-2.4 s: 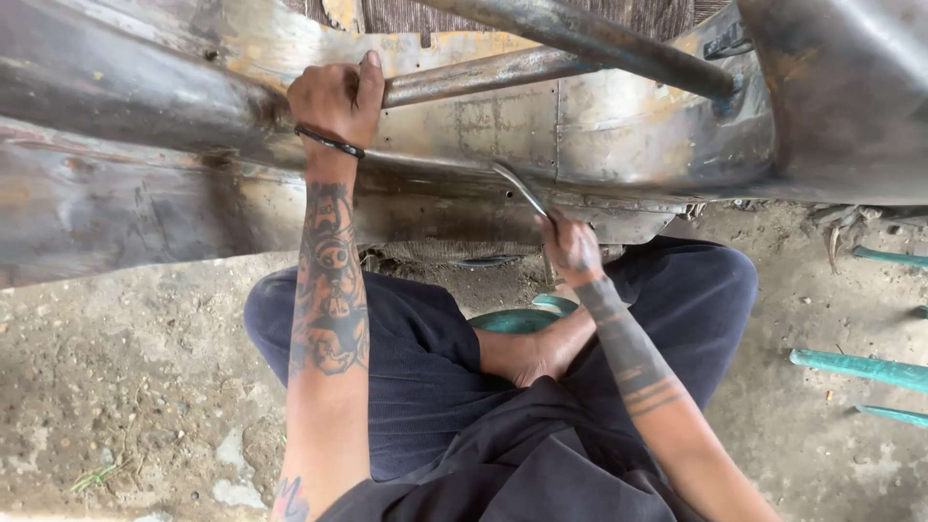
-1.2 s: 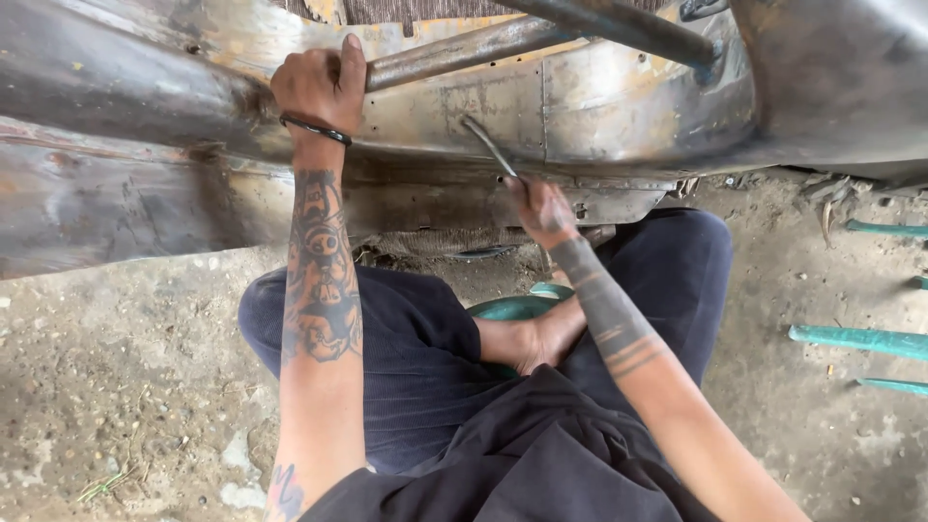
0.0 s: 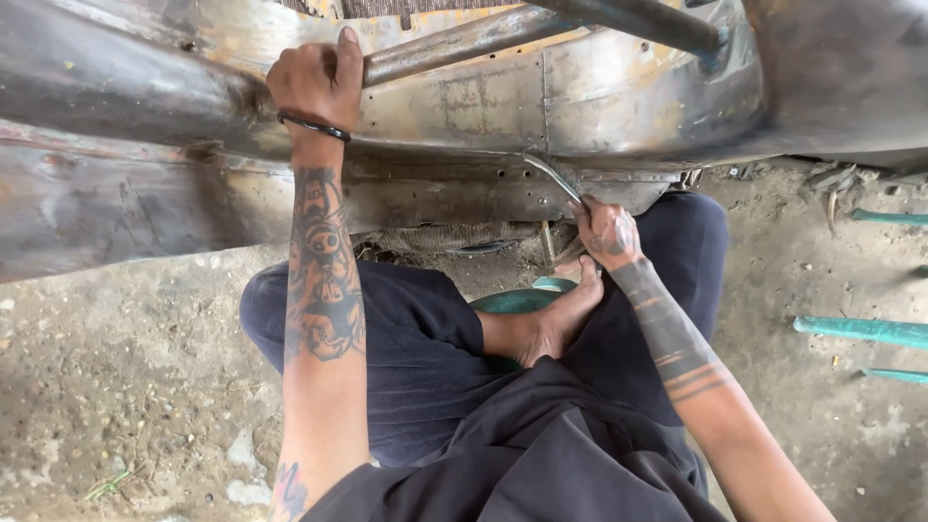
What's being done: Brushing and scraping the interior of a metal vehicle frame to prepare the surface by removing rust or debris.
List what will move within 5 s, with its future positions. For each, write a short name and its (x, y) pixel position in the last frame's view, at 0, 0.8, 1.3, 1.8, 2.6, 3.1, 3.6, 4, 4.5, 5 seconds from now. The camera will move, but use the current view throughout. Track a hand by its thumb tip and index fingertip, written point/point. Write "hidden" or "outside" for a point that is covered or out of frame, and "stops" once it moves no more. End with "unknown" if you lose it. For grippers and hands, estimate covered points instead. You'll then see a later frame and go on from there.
wire brush with red handle: (574, 196) (533, 185) (531, 182) (547, 186) (518, 194) (521, 195) (536, 184) (530, 183) (542, 191) (573, 207)
right hand: (572, 203)/(580, 214) (536, 192)/(543, 209) (530, 192)/(541, 203) (547, 196)/(554, 206) (519, 207)/(537, 220) (524, 208)/(539, 221) (540, 196)/(545, 213) (530, 194)/(540, 214) (546, 203)/(551, 211) (574, 217)/(580, 226)

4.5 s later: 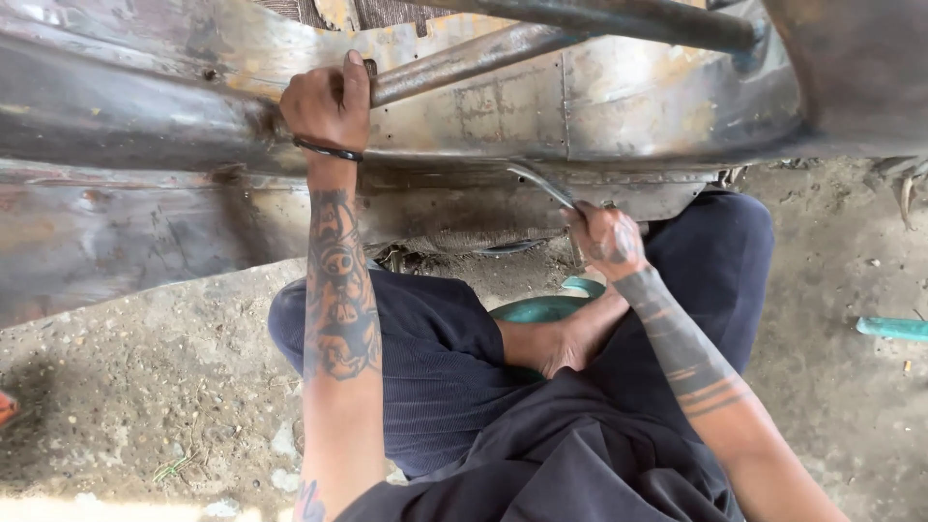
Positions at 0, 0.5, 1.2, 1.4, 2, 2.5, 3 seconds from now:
wire brush with red handle: (564, 200) (597, 215) (636, 205) (638, 201) (638, 203) (560, 200) (518, 201)
left hand: (354, 56)/(354, 109) (340, 58)/(347, 111) (560, 207)/(509, 161) (562, 227)/(544, 176) (543, 214)/(543, 202) (441, 6)/(430, 70) (449, 9)/(421, 79)
right hand: (567, 213)/(574, 220) (597, 227)/(605, 234) (645, 217)/(631, 236) (648, 214)/(635, 234) (642, 213)/(629, 240) (560, 222)/(547, 243) (515, 213)/(509, 207)

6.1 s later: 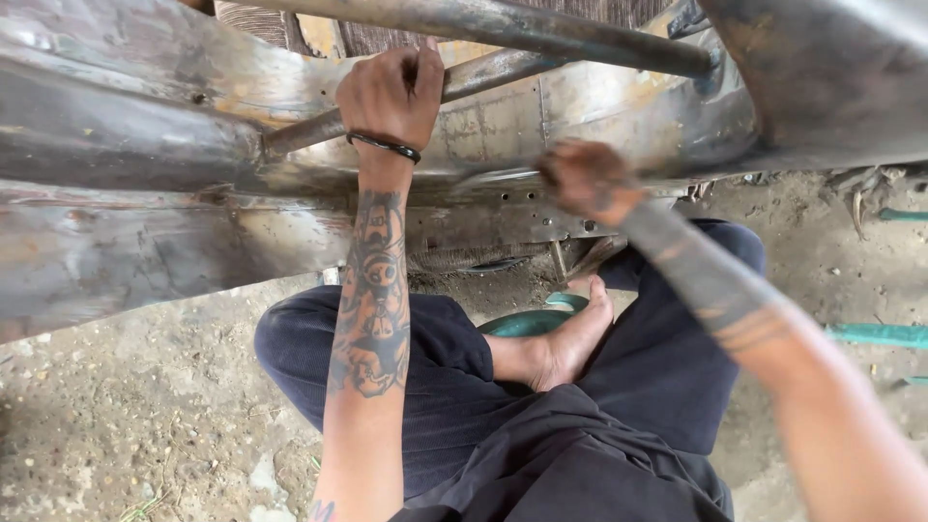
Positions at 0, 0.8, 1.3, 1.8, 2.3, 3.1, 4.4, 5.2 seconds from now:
wire brush with red handle: (525, 173) (501, 163) (598, 167) (454, 203) (436, 196) (488, 203) (497, 235) (517, 212)
right hand: (550, 174)/(550, 183) (528, 165)/(533, 179) (604, 168)/(607, 157) (475, 206)/(466, 203) (469, 188)/(466, 195) (505, 199)/(514, 209) (501, 247)/(504, 251) (520, 223)/(536, 216)

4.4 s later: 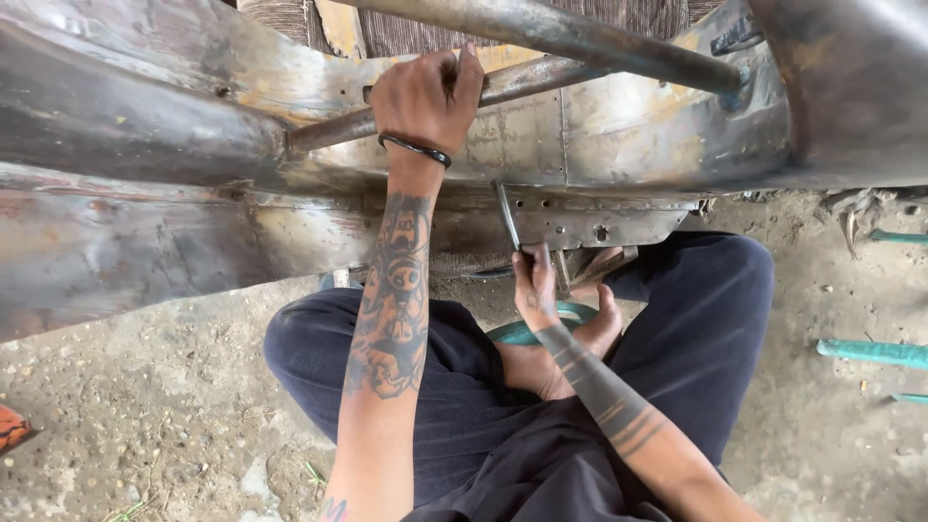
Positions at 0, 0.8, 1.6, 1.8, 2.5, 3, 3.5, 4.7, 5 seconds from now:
wire brush with red handle: (515, 239) (533, 217) (513, 230) (519, 214) (507, 241) (508, 229) (495, 235) (476, 225) (525, 200)
left hand: (469, 49)/(452, 103) (469, 44)/(452, 100) (438, 52)/(429, 103) (431, 51)/(424, 104) (446, 57)/(433, 98) (444, 49)/(432, 102) (462, 44)/(449, 99) (462, 46)/(446, 96) (463, 42)/(445, 91)
right hand: (519, 252)/(521, 256) (537, 228)/(551, 221) (524, 241)/(524, 247) (526, 219)/(505, 240) (503, 241)/(481, 254) (511, 236)/(485, 245) (497, 240)/(475, 251) (479, 234)/(473, 249) (495, 223)/(483, 239)

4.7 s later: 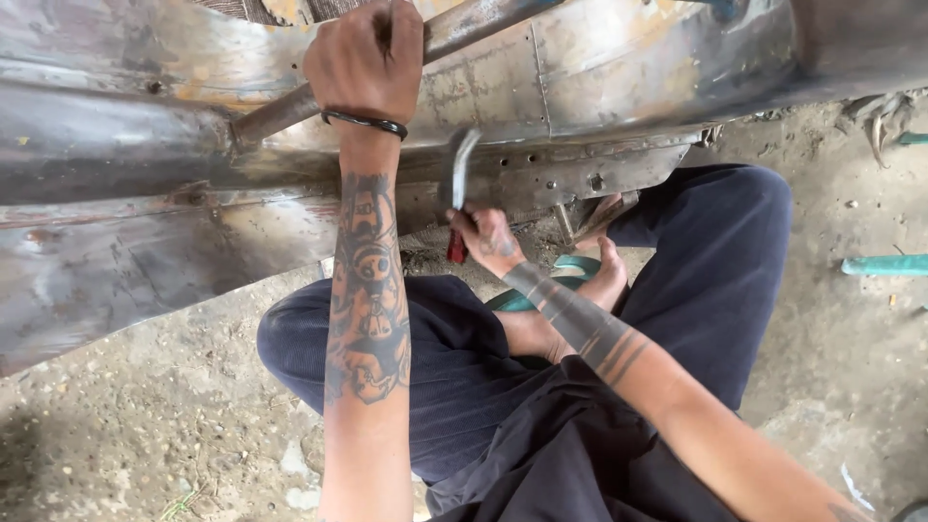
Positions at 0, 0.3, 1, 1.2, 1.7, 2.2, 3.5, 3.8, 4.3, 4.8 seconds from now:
wire brush with red handle: (458, 196) (506, 163) (526, 172) (517, 176) (528, 182) (487, 198) (619, 209) (639, 205) (627, 201) (605, 196)
left hand: outside/(394, 60) outside/(391, 56) outside/(398, 61) outside/(398, 62) outside/(402, 60) outside/(404, 61) (399, 65)/(366, 53) (492, 155)/(422, 116) (500, 141)/(438, 109) (439, 155)/(397, 142)
right hand: (462, 205)/(459, 221) (478, 191)/(466, 210) (495, 195)/(490, 206) (492, 199)/(490, 217) (504, 194)/(500, 206) (493, 201)/(497, 206) (617, 217)/(608, 225) (637, 213)/(618, 228) (634, 211)/(620, 217) (607, 219)/(602, 211)

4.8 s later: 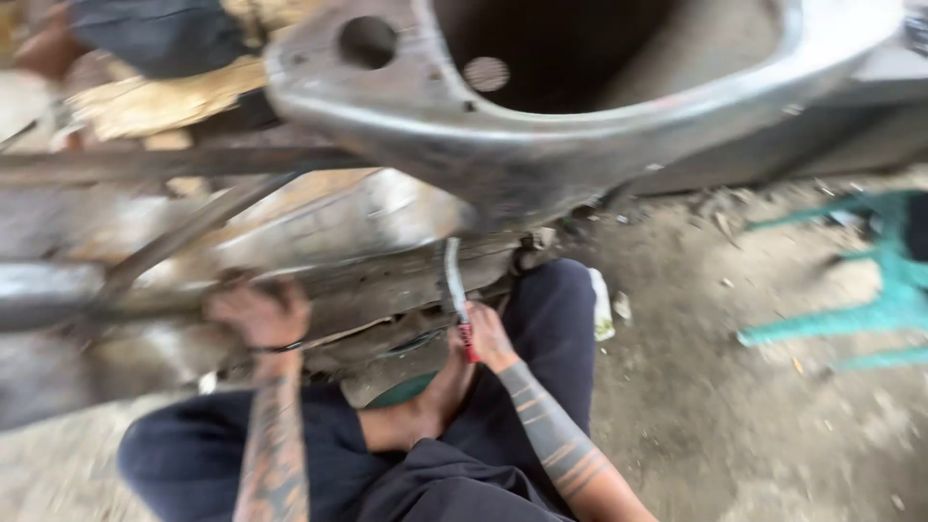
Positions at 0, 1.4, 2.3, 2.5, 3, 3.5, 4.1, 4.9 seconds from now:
wire brush with red handle: (460, 300) (375, 271) (357, 293) (363, 281) (365, 247) (365, 264) (357, 322) (364, 291)
left hand: (284, 281)/(245, 275) (218, 215)/(207, 219) (224, 222)/(207, 222) (213, 222)/(206, 223) (210, 219)/(205, 225) (207, 218)/(206, 229) (217, 217)/(208, 231) (223, 221)/(214, 218)
right hand: (464, 319)/(462, 313) (386, 287)/(379, 293) (358, 304)/(357, 330) (368, 294)/(367, 314) (370, 260)/(353, 288) (371, 277)/(354, 296) (360, 322)/(351, 343) (363, 320)/(368, 306)

